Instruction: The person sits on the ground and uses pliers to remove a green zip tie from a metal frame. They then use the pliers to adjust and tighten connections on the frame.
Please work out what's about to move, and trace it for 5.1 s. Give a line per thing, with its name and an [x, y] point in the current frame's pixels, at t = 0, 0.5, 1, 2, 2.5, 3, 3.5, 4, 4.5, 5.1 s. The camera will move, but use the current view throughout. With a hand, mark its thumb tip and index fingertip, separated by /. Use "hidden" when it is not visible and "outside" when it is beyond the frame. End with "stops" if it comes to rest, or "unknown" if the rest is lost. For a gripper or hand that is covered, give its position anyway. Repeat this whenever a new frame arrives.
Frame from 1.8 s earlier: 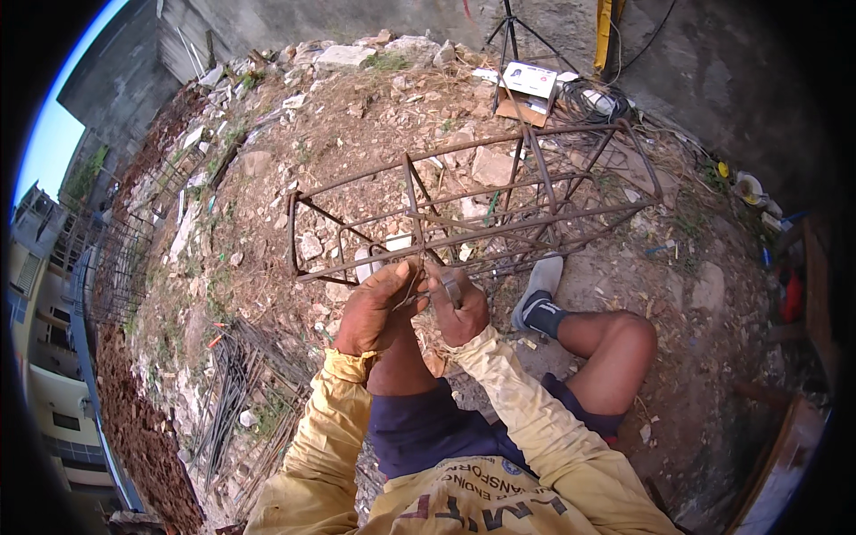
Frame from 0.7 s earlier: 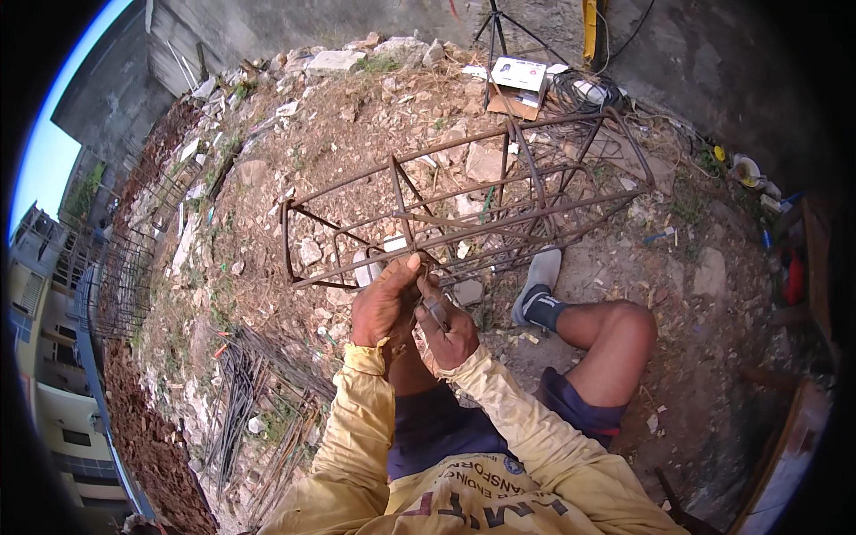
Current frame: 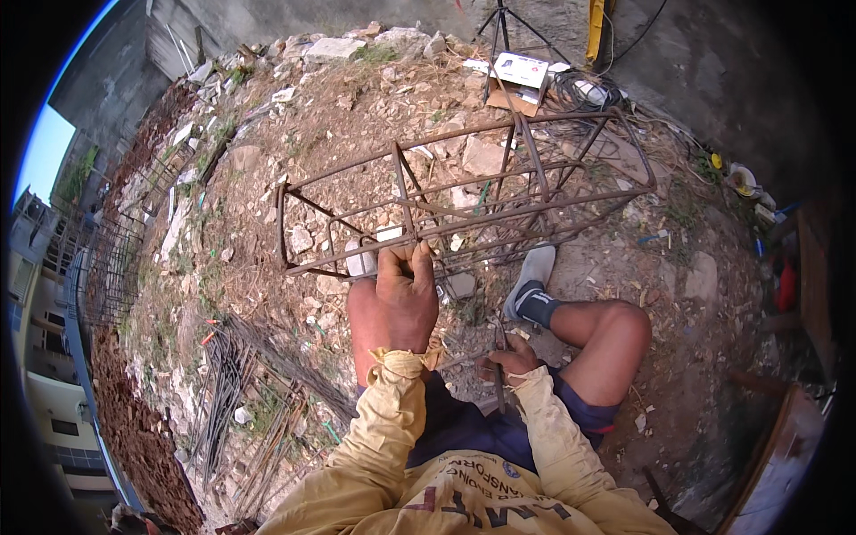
metal pliers with yellow-banded grips: [499, 364] [458, 324] [442, 303] [428, 304] [418, 317] [420, 317] [426, 312] [426, 336] [428, 335] [434, 324]
thin tie wire: [417, 257] [418, 274] [420, 274] [417, 254] hidden hidden hidden hidden hidden hidden
left hand: [422, 252]/[415, 262] [406, 269]/[409, 262] [421, 284]/[420, 285] [400, 183]/[400, 217] [404, 191]/[408, 212] [407, 216]/[403, 219] [402, 240]/[415, 219] stops
right hand: [492, 352]/[494, 341] [465, 370]/[465, 321] [447, 338]/[447, 291] [412, 340]/[437, 309] [396, 347]/[419, 321] [411, 345]/[437, 307] [421, 336]/[432, 311] [422, 353]/[406, 341] [430, 343]/[412, 342] [455, 342]/[421, 332]

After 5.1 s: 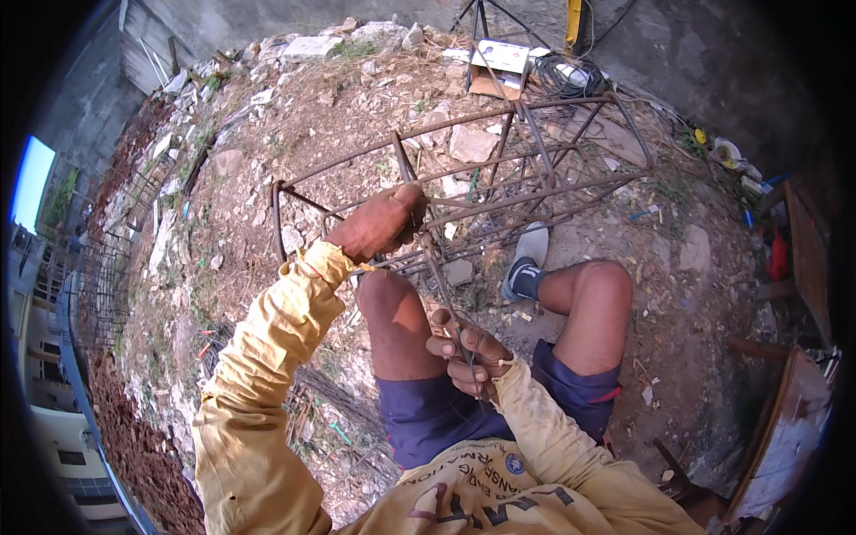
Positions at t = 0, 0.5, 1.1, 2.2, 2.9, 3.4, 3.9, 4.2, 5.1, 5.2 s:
metal pliers with yellow-banded grips: [449, 308] [441, 315] [408, 297] [463, 301] [446, 322] [453, 328] [465, 346] [462, 308] [471, 317] [481, 309]
thin tie wire: hidden hidden hidden hidden hidden hidden hidden [441, 362] [609, 365] [610, 402]
left hand: [412, 220]/[419, 198] [415, 217]/[424, 193] [424, 202]/[428, 194] [425, 203]/[420, 210] [427, 194]/[419, 216] [423, 192]/[419, 219] [419, 198]/[420, 219] [417, 201]/[419, 214] [427, 209]/[422, 217] [425, 212]/[416, 222]
right hand: [472, 324]/[436, 318] [450, 330]/[422, 328] [387, 313]/[376, 331] [469, 334]/[469, 349] [451, 339]/[427, 329] [473, 335]/[442, 315] [477, 374]/[466, 352] [477, 330]/[466, 301] [475, 352]/[469, 348] [481, 348]/[492, 316]

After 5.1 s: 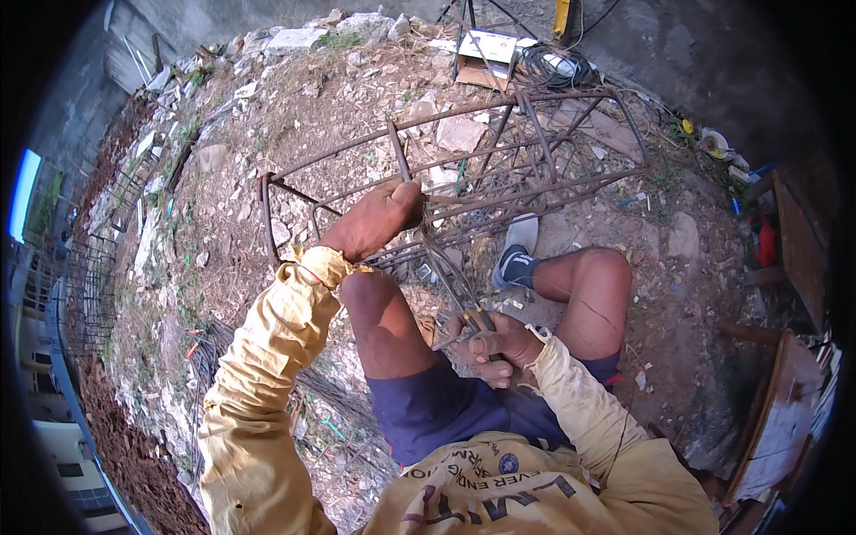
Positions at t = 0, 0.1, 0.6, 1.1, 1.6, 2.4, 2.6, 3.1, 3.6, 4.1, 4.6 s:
metal pliers with yellow-banded grips: [468, 305] [477, 297] [497, 261] [465, 309] [468, 298] [490, 292] [484, 286] [505, 249] [487, 292] [467, 309] [492, 291]
thin tie wire: [609, 348] [611, 385] hidden hidden hidden [447, 370] [438, 367] hidden hidden hidden hidden
left hand: [418, 196]/[412, 205] [416, 199]/[406, 210] [418, 214]/[421, 204] [418, 202]/[416, 217] [418, 210]/[415, 207] [422, 206]/[417, 212] [422, 206]/[419, 209] [416, 216]/[427, 202] [427, 211]/[422, 216] stops
right hand: [474, 341]/[467, 336] [479, 337]/[488, 304] [524, 276]/[515, 233] [470, 337]/[468, 350] [480, 326]/[490, 309] [489, 336]/[489, 294] [502, 324]/[512, 262] [543, 280]/[517, 218] [504, 314]/[485, 318] [481, 319]/[460, 317] [494, 333]/[504, 325]

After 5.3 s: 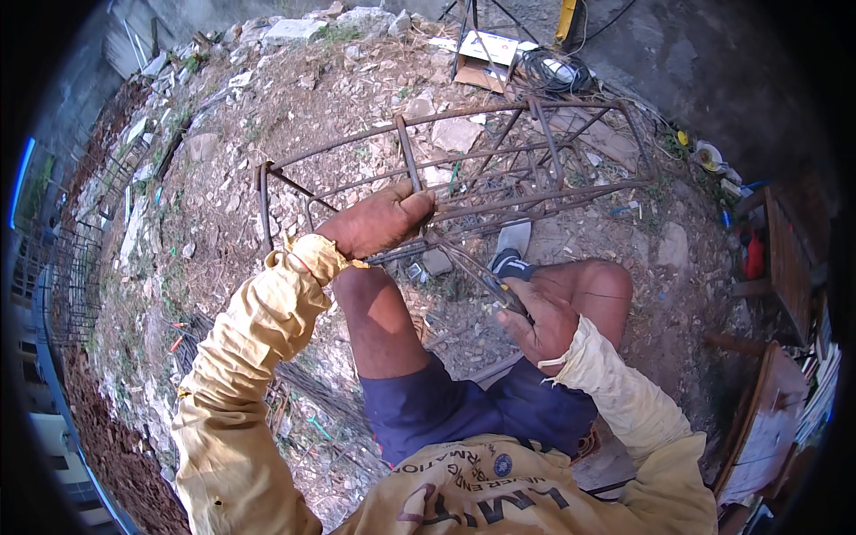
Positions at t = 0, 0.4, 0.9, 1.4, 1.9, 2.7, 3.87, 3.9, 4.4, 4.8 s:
metal pliers with yellow-banded grips: [492, 284] [470, 304] [492, 281] [506, 250] [481, 303] [495, 285] [477, 291] [479, 293] [481, 286] [464, 277]
thin tie wire: hidden [416, 329] [453, 395] hidden hidden hidden hidden hidden [425, 359] [556, 374]
right hand: [504, 320]/[507, 288] [488, 313]/[467, 328] [504, 317]/[530, 274] [522, 277]/[537, 245] [490, 311]/[470, 330] [510, 331]/[525, 272] [493, 309]/[497, 314] [487, 315]/[497, 313] [488, 324]/[509, 286] [485, 319]/[482, 303]

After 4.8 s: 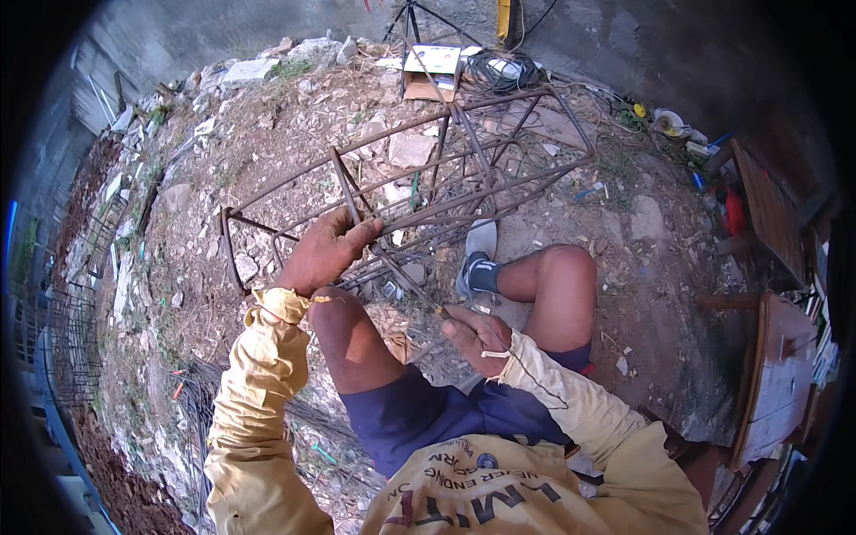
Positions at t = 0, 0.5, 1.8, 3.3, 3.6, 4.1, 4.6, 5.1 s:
metal pliers with yellow-banded grips: [423, 294] [421, 299] [424, 310] [536, 279] [523, 270] [495, 245] [475, 253] [473, 252]
thin tie wire: [524, 372] hidden [416, 329] [505, 291] [493, 287] [463, 236] [452, 233] [448, 231]
left hand: [379, 226]/[371, 238] [373, 224]/[365, 241] [426, 326]/[416, 321] [500, 286]/[498, 284] [484, 272]/[479, 269] [456, 207]/[459, 212] [446, 194]/[445, 200] [443, 192]/[442, 197]
right hand: [446, 330]/[445, 315] [435, 324]/[450, 318] [457, 324]/[430, 311] [517, 275]/[522, 264] [509, 265]/[508, 254] [479, 239]/[478, 238] [472, 231]/[478, 224] [461, 235]/[472, 226]

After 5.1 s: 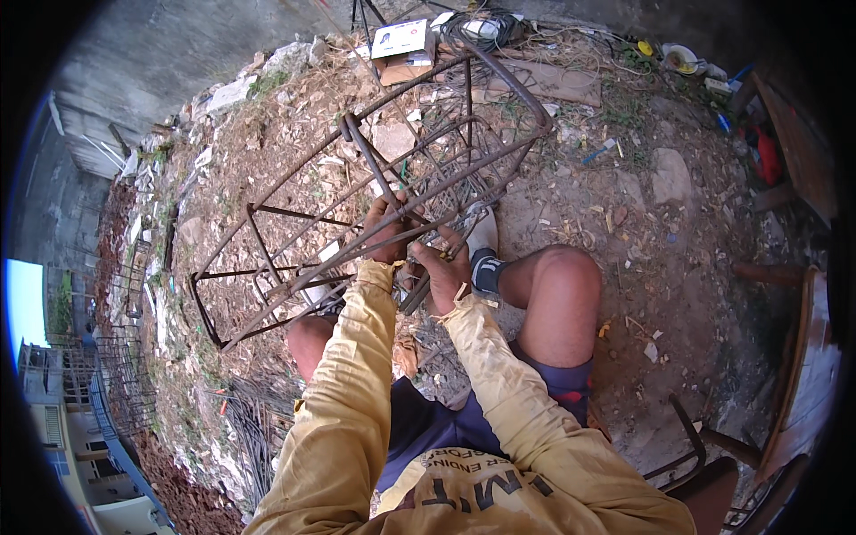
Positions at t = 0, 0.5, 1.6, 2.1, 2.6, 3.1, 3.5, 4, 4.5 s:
metal pliers with yellow-banded grips: [439, 262] [457, 252] [461, 226] [463, 219] [468, 226] [472, 231] [469, 238] [463, 264] [465, 229]
thin tie wire: [412, 241] [419, 245] [417, 227] [424, 217] [425, 230] [428, 235] [428, 234] [439, 240] [439, 233]
left hand: [403, 196]/[405, 200] [375, 236]/[382, 236] [395, 238]/[390, 213] [427, 204]/[442, 209] [413, 200]/[418, 203] [392, 228]/[409, 224] [415, 223]/[417, 219] [434, 232]/[432, 220] [438, 232]/[436, 229]
right hand: [418, 248]/[437, 231] [438, 244]/[436, 235] [433, 220]/[444, 232] [435, 220]/[444, 236] [438, 230]/[450, 244] [445, 231]/[453, 246] [444, 232]/[447, 241] [437, 261]/[440, 260] [447, 235]/[450, 231]

